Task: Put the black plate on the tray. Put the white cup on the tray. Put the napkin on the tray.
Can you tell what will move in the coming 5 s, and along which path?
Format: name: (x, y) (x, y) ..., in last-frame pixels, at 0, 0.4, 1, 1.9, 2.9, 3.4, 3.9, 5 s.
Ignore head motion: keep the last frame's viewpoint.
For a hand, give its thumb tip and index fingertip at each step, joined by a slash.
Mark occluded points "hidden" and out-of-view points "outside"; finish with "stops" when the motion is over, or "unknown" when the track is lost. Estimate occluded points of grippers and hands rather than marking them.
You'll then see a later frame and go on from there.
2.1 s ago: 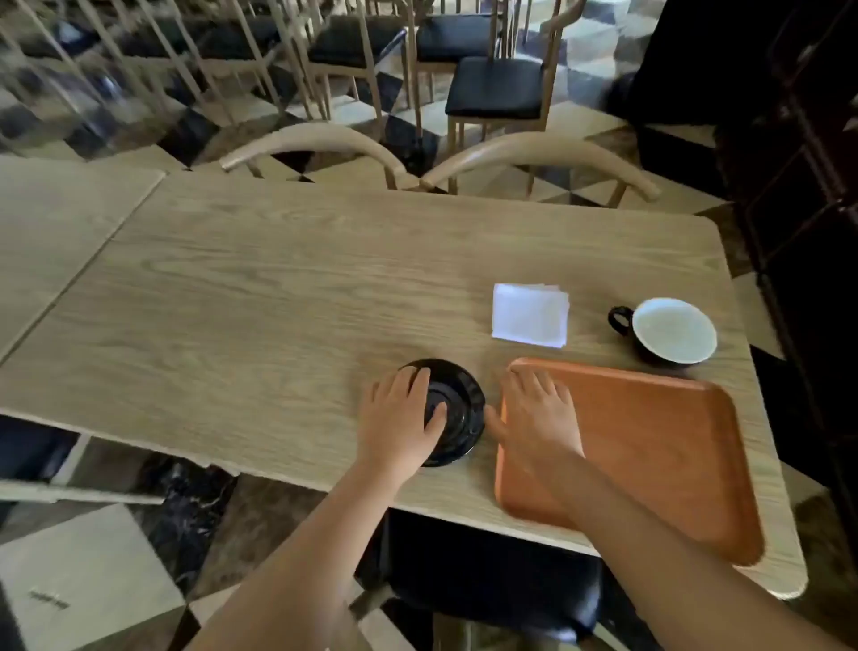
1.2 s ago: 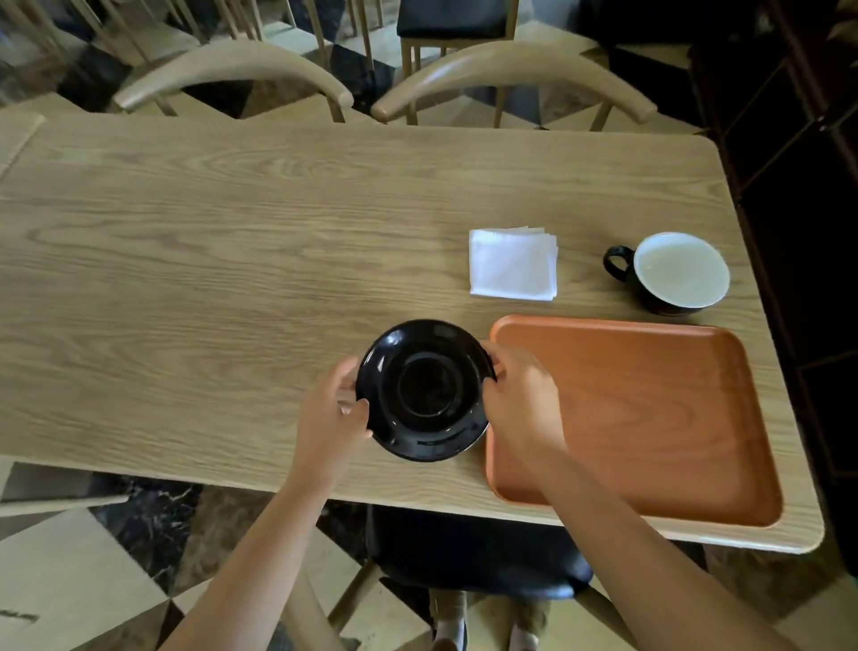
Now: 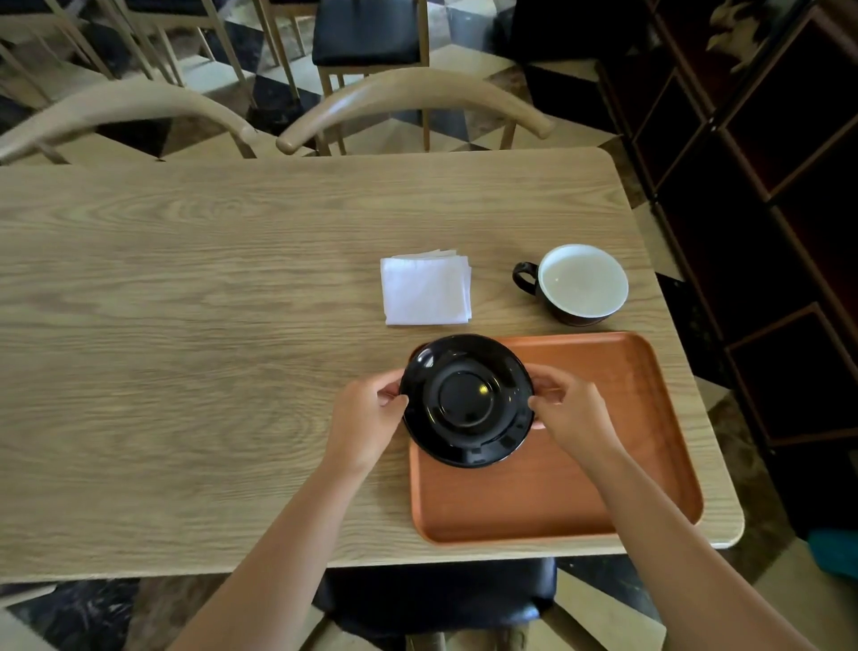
black cup with white interior: (581, 283) (581, 283) (581, 283) (619, 338) (615, 351) (628, 348) stops
folded white napkin: (426, 289) (426, 289) (426, 289) (426, 289) (426, 289) (426, 289) (424, 288) (482, 309)
left hand: (402, 399)/(421, 371) (406, 394)/(413, 369) (540, 325)/(560, 270) (588, 383)/(573, 357) (597, 395)/(574, 375) (470, 335)/(462, 296) (402, 304)/(395, 268) (443, 324)/(459, 311)
right hand: (536, 405)/(512, 371) (532, 397)/(510, 374) (607, 338)/(603, 297) (659, 376)/(658, 360) (659, 394)/(660, 365) (535, 320)/(536, 285) (449, 303)/(445, 268) (523, 304)/(517, 272)

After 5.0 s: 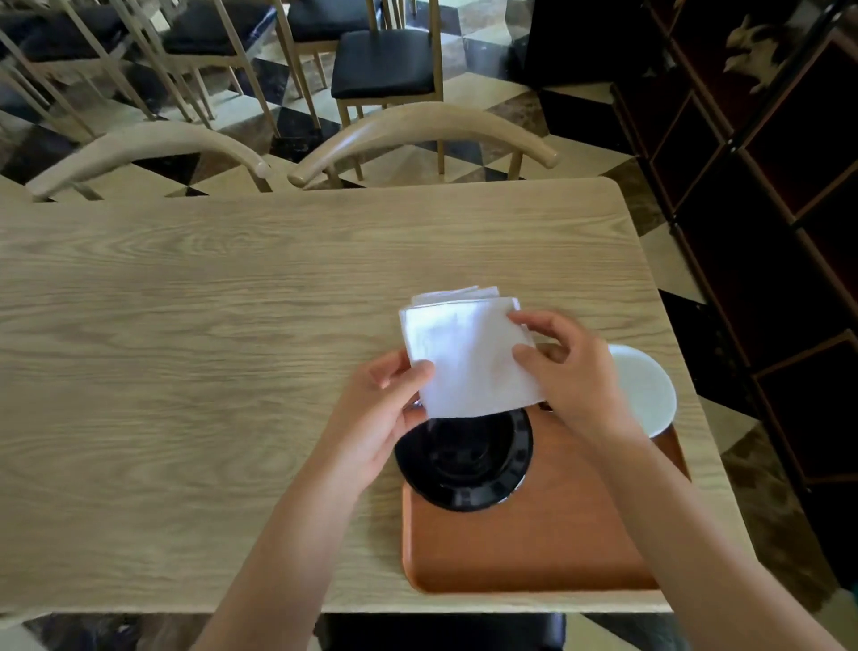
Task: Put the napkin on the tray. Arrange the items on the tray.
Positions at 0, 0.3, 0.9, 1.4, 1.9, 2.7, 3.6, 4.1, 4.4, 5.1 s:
black cup with white interior: (637, 391) (637, 391) (637, 391) (637, 391) (637, 391) (637, 391) (637, 391) (616, 397) (604, 411) (602, 410)
folded white napkin: (469, 354) (576, 462) (622, 526) (630, 533) stops
left hand: (432, 368)/(448, 355) (504, 474)/(495, 422) (580, 564)/(582, 519) (605, 589)/(592, 534) (583, 588)/(574, 516) (470, 588)/(460, 529) (585, 426)/(562, 378) (585, 407)/(575, 360) (567, 423)/(568, 375) (616, 580)/(628, 529)
right hand: (515, 346)/(508, 316) (627, 453)/(628, 421) (662, 544)/(646, 492) (673, 564)/(649, 525) (629, 557)/(610, 511) (533, 566)/(518, 520) (639, 418)/(644, 375) (667, 402)/(658, 355) (663, 422)/(645, 374) (661, 584)/(643, 531)

